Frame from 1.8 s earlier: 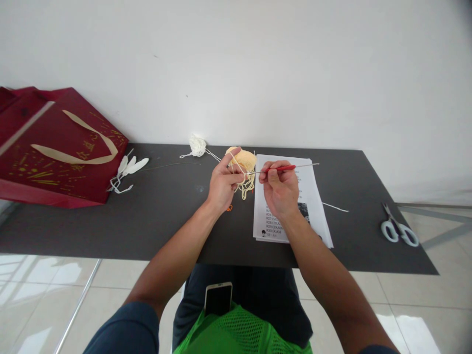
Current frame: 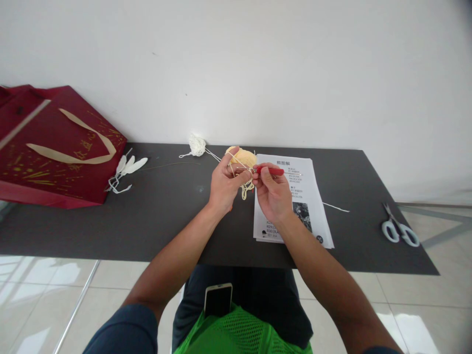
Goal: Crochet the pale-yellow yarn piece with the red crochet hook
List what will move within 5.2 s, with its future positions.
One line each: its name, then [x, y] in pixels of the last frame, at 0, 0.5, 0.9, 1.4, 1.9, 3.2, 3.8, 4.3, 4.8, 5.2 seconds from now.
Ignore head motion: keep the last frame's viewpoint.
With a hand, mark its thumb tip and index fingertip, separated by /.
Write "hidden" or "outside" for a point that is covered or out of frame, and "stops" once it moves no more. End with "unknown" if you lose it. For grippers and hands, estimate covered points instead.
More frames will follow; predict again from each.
red crochet hook: [271, 170] [271, 171] [270, 169] [254, 158] [252, 155] [267, 167] [269, 173] stops
pale-yellow crochet piece: [250, 173] [251, 174] [251, 173] [239, 171] [236, 169] [249, 173] stops
left hand: [253, 171]/[240, 148] [254, 172]/[230, 147] [256, 173]/[251, 168] [242, 165]/[238, 163] [239, 162]/[234, 161] [250, 171]/[248, 159] [250, 172]/[242, 155] stops
right hand: [264, 167]/[262, 167] [263, 167]/[261, 167] [261, 168]/[260, 167] [240, 190]/[239, 173] [233, 196]/[230, 200] [259, 169]/[258, 167] [258, 172]/[263, 169] [261, 170]/[264, 171] [262, 168]/[259, 168] [258, 171]/[262, 170]

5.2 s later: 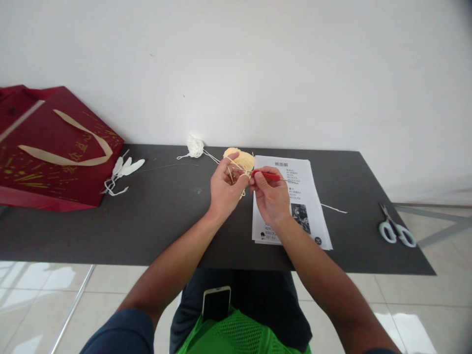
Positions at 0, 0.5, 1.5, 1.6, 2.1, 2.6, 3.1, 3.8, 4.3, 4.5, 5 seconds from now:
red crochet hook: [268, 176] [273, 174] [280, 175] [281, 175] [267, 173] [275, 171] [270, 171] [281, 172] [280, 178] [277, 184] [264, 197]
left hand: [252, 175]/[240, 154] [248, 175]/[239, 156] [246, 176]/[232, 152] [246, 176]/[232, 152] [249, 176]/[237, 155] [248, 178]/[240, 157] [249, 179]/[244, 162] [245, 179]/[241, 162] [244, 178]/[240, 162] [243, 178]/[238, 162] [242, 173]/[234, 160]
right hand: [256, 173]/[260, 172] [262, 171]/[265, 171] [267, 172]/[272, 173] [268, 172]/[272, 173] [262, 168]/[262, 172] [268, 167]/[269, 173] [264, 167]/[264, 172] [270, 170]/[273, 172] [266, 175]/[270, 176] [261, 181]/[264, 180] [252, 190]/[246, 185]

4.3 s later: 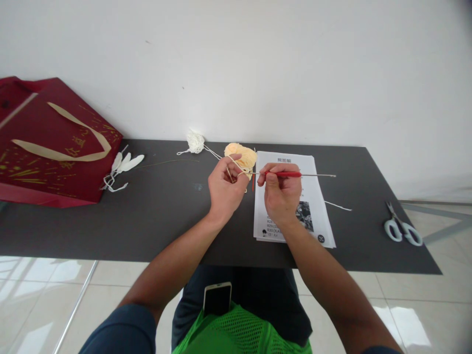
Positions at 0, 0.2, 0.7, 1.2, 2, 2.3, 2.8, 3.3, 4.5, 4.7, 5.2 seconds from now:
red crochet hook: [285, 174] [281, 181] [267, 194] [273, 180] [289, 170] [291, 166] [279, 165] stops
left hand: [246, 174]/[242, 158] [245, 174]/[240, 157] [244, 169]/[235, 155] [247, 167]/[240, 153] [251, 175]/[244, 148] [251, 178]/[252, 153] [252, 175]/[252, 163] [253, 170]/[242, 143] [252, 174]/[249, 154] stops
right hand: [270, 171]/[274, 172] [264, 177]/[268, 176] [254, 187]/[248, 182] [256, 177]/[256, 171] [272, 169]/[277, 169] [276, 165]/[282, 166] [270, 163]/[271, 164] stops

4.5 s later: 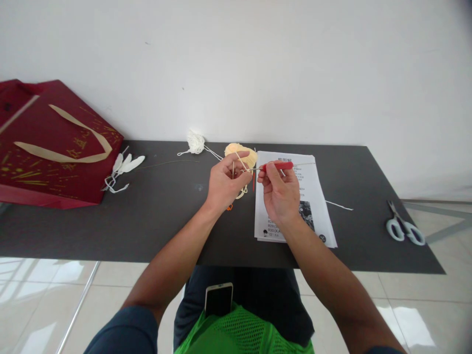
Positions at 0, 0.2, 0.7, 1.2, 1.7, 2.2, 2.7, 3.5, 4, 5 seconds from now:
red crochet hook: [280, 166] [280, 167] [277, 167] [278, 170] [278, 173] [272, 181] [278, 167] [290, 165] [291, 167] [280, 166]
left hand: [253, 174]/[250, 154] [253, 175]/[250, 156] [252, 170]/[248, 155] [253, 170]/[239, 141] [253, 168]/[236, 141] [250, 165]/[239, 146] [253, 169]/[241, 148] [254, 173]/[245, 151] [250, 178]/[249, 158] [248, 181]/[248, 170]
right hand: [270, 162]/[270, 164] [268, 165]/[269, 165] [268, 163]/[268, 164] [267, 167]/[269, 168] [263, 170]/[264, 168] [256, 177]/[258, 171] [265, 167]/[267, 165] [275, 165]/[277, 166] [275, 168]/[277, 169] [271, 166]/[272, 166]

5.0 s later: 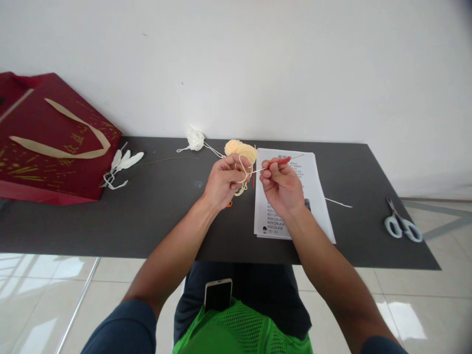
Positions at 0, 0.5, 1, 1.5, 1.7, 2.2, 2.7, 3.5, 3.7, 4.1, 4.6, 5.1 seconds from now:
red crochet hook: [280, 162] [277, 163] [269, 165] [265, 166] [264, 165] [257, 158] [245, 154] [243, 149] [242, 145] stops
pale-yellow crochet piece: [246, 174] [250, 171] [250, 172] [251, 177] [251, 177] [248, 171] [237, 168] [236, 163] [238, 163] [241, 163] stops
orange stitch marker: [229, 205] [229, 205] [229, 205] [229, 205] [229, 205] [229, 205] [229, 207] [247, 188] [252, 165] stops
left hand: [247, 178]/[247, 167] [255, 172]/[253, 158] [256, 176]/[255, 162] [257, 177]/[252, 170] [257, 180]/[253, 173] [254, 177]/[248, 170] [245, 173]/[240, 166] [246, 169]/[240, 163] [248, 166]/[241, 162] [246, 165]/[245, 164] stops
right hand: [271, 163]/[272, 163] [268, 161]/[266, 161] [262, 162]/[257, 167] [259, 163]/[253, 176] [258, 164]/[256, 177] [254, 168]/[256, 175] [229, 204]/[227, 203] [246, 189]/[248, 190] [253, 164]/[255, 165] [251, 165]/[252, 161] stops

